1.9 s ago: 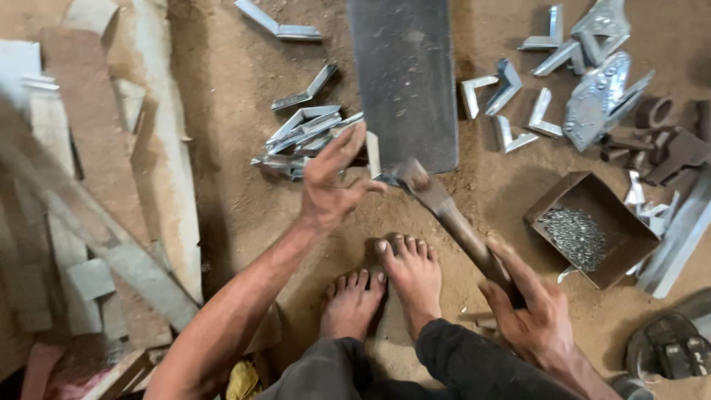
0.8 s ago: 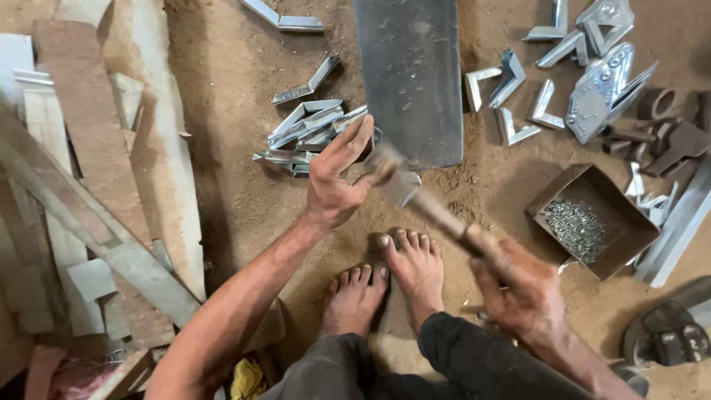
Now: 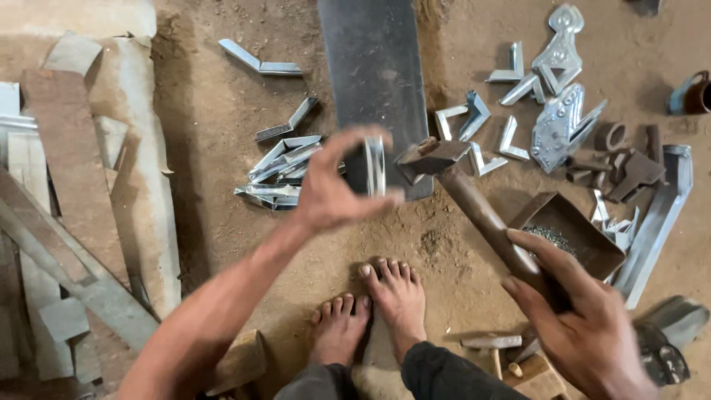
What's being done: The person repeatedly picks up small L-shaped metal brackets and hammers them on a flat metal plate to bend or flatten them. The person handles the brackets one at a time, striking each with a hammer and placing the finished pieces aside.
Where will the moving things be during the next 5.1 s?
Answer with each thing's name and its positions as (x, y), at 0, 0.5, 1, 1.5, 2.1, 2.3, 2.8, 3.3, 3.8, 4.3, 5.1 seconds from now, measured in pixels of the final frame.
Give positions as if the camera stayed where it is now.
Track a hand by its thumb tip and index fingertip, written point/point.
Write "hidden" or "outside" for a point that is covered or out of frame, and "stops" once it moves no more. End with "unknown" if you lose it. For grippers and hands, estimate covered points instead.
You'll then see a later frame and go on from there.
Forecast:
wooden-handled hammer: (475, 206) (482, 197) (453, 176) (434, 159) (472, 210) (473, 215) (428, 207) (429, 170) (477, 192) (403, 239) (412, 226)
L-shaped metal bracket: (374, 167) (371, 149) (371, 150) (372, 150) (369, 159) (378, 149) (376, 151) (373, 156) (317, 190) (360, 198) (349, 193)
left hand: (401, 199)/(388, 137) (378, 207)/(366, 120) (379, 213)/(367, 92) (369, 207)/(366, 83) (398, 182)/(391, 101) (411, 167)/(375, 91) (375, 212)/(366, 104) (375, 212)/(365, 103) (373, 219)/(343, 163) (371, 208)/(347, 165) (371, 217)/(346, 159)
right hand: (509, 290)/(521, 244) (513, 267)/(522, 220) (484, 245)/(497, 209) (467, 231)/(472, 194) (489, 246)/(498, 228) (494, 265)/(510, 245) (455, 239)/(458, 218) (459, 236)/(463, 194) (492, 251)/(503, 210) (448, 280)/(433, 249) (461, 284)/(456, 256)

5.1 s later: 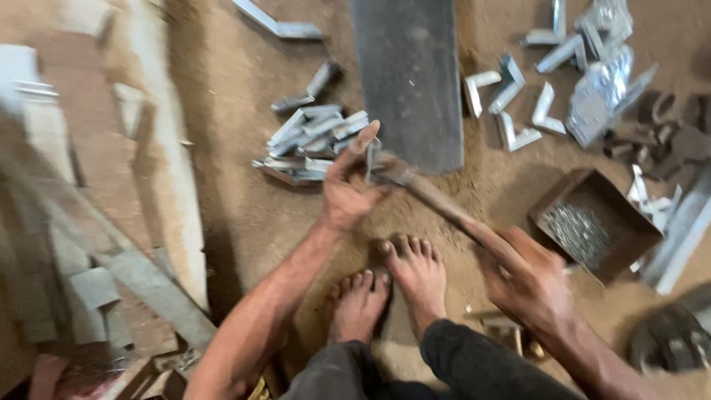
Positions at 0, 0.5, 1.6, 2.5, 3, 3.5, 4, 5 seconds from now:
wooden-handled hammer: (435, 200) (428, 263) hidden (469, 268) (429, 207) (503, 193) (511, 174) (454, 132)
L-shaped metal bracket: (373, 163) (507, 108) stops
L-shaped metal bracket: (309, 93) (309, 93) (420, 204) (381, 171) (379, 156) (382, 148) (405, 113) (397, 124)
left hand: (393, 190)/(369, 129) (321, 81)/(303, 54) (426, 191)/(426, 174) (387, 184)/(369, 124) (386, 186)/(370, 125) (399, 166)/(377, 98) (430, 157)/(420, 82) (400, 175)/(393, 70)
right hand: (487, 261)/(483, 232) (461, 301)/(460, 280) (416, 224)/(418, 225) (491, 306)/(495, 278) (465, 251)/(469, 223) (506, 246)/(527, 211) (539, 257)/(555, 212) (492, 202)/(499, 164)

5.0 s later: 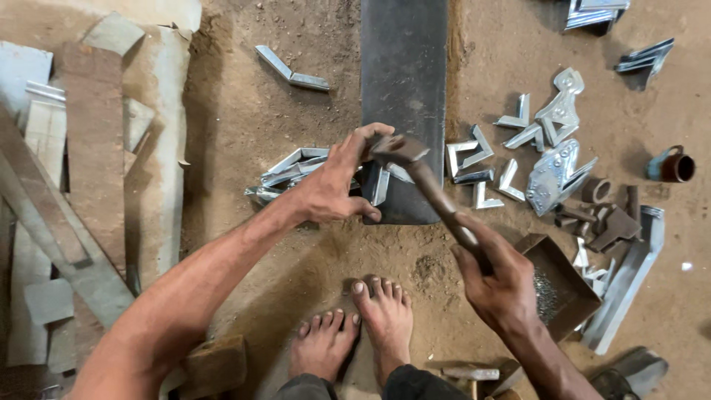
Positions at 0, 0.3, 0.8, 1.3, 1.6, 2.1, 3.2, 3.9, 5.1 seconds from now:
wooden-handled hammer: (433, 191) (436, 193) (448, 224) (465, 225) (446, 231) (456, 196) (431, 250) (432, 261) hidden
L-shaped metal bracket: (386, 178) (385, 177) (380, 177) (388, 173) (388, 174) (391, 175) (359, 209) (354, 208) (461, 199)
L-shaped metal bracket: (291, 74) (291, 74) (291, 74) (291, 74) (291, 74) (291, 74) (291, 74) (291, 74) (390, 252)
left hand: (384, 223)/(388, 132) (378, 228)/(383, 123) (374, 219)/(386, 133) (398, 228)/(384, 112) (386, 228)/(394, 119) (385, 224)/(391, 119) (373, 232)/(352, 188) (370, 223)/(354, 172) (384, 227)/(396, 225)
right hand: (461, 258)/(470, 225) (460, 261)/(470, 230) (471, 269)/(482, 251) (482, 260)/(498, 245) (461, 261)/(473, 247) (469, 257)/(480, 219) (456, 303)/(456, 276) (461, 311)/(466, 290) (387, 279)/(401, 263)

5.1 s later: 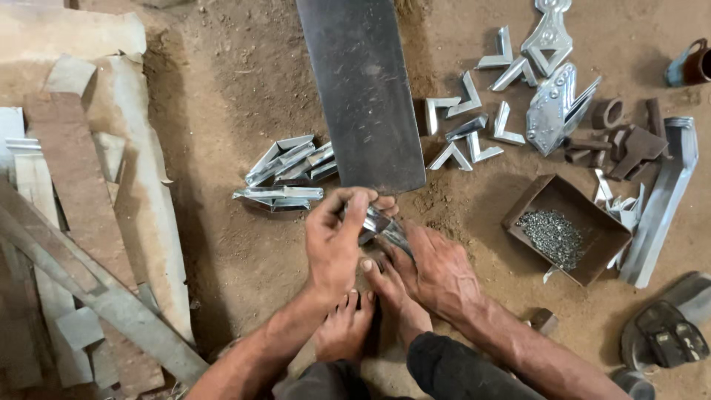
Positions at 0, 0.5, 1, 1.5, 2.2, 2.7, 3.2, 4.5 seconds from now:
wooden-handled hammer: hidden hidden (404, 262) (416, 239) (438, 216) (472, 201) (486, 195) (431, 153)
L-shaped metal bracket: (381, 226) (386, 232) (356, 231) (352, 180) (355, 193) (372, 133) (364, 182) (371, 146)
left hand: (366, 202)/(380, 198) (404, 247)/(399, 204) (374, 246)/(337, 197) (365, 214)/(336, 155) (364, 207)/(336, 147) (400, 168)/(378, 95) (378, 223)/(365, 160) (364, 198)/(351, 87)
right hand: (388, 253)/(400, 234) (392, 260)/(397, 258) (425, 286)/(435, 265) (452, 288)/(454, 246) (464, 268)/(469, 229) (500, 270)/(511, 223) (523, 267)/(529, 215) (465, 214)/(470, 176)

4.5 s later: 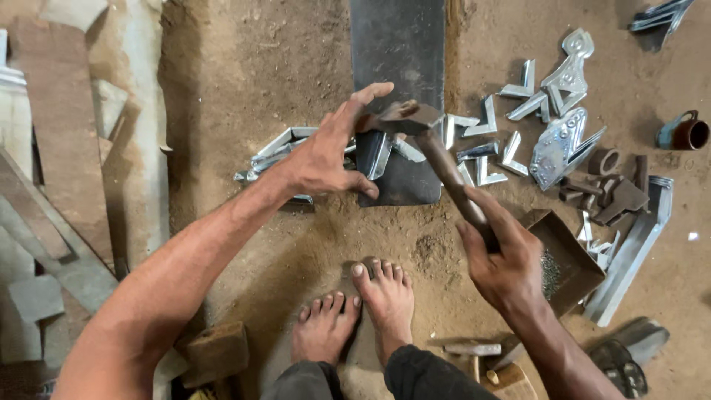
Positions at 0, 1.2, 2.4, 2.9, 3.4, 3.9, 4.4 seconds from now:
wooden-handled hammer: (447, 169) (452, 198) (475, 192) (406, 259) (457, 239) (416, 234) (390, 281)
L-shaped metal bracket: (388, 150) (380, 148) (347, 158) (362, 196) (334, 213) (353, 190) (462, 154)
L-shaped metal bracket: (289, 134) (289, 134) (289, 134) (289, 134) (289, 134) (289, 134) (314, 136)
left hand: (376, 202)/(382, 86) (385, 203)/(374, 92) (371, 212)/(357, 137) (376, 219)/(356, 166) (354, 221)/(354, 191) (378, 212)/(355, 151) (326, 139)/(327, 105)
right hand: (468, 234)/(481, 199) (475, 231)/(480, 220) (484, 254)/(497, 219) (451, 299)/(444, 273) (472, 285)/(479, 257) (456, 290)/(456, 265) (421, 320)/(421, 300)

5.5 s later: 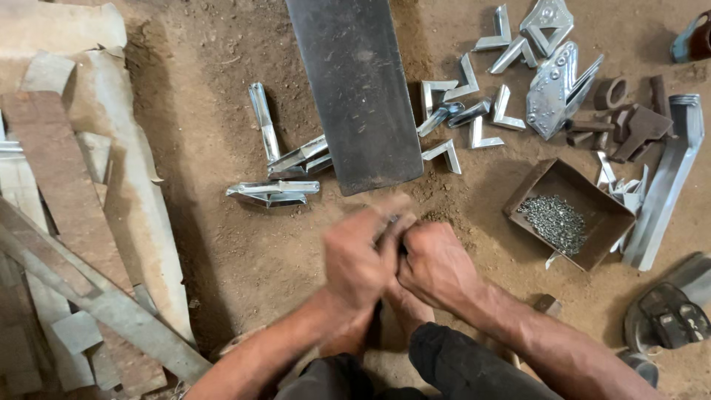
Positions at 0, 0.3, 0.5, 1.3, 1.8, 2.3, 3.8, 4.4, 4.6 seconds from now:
wooden-handled hammer: (381, 230) (372, 217) (372, 217) (414, 230) (412, 227) (404, 218) (473, 182) (428, 164) (418, 200)
L-shaped metal bracket: (392, 222) (393, 244) (395, 258) (344, 171) (348, 168) (345, 168) (361, 149) (363, 150) (368, 147)
left hand: (401, 208)/(394, 185) (394, 276)/(395, 212) (391, 287)/(396, 229) (354, 200)/(331, 157) (357, 199)/(334, 149) (352, 198)/(332, 145) (369, 210)/(346, 97) (360, 201)/(339, 92) (363, 203)/(351, 91)
right hand: (388, 245)/(397, 236) (397, 264)/(395, 273) (402, 281)/(396, 290) (460, 282)/(460, 243) (456, 264)/(455, 234) (453, 261)/(449, 232) (515, 242)/(523, 199) (463, 218)/(464, 185) (454, 233)/(454, 212)

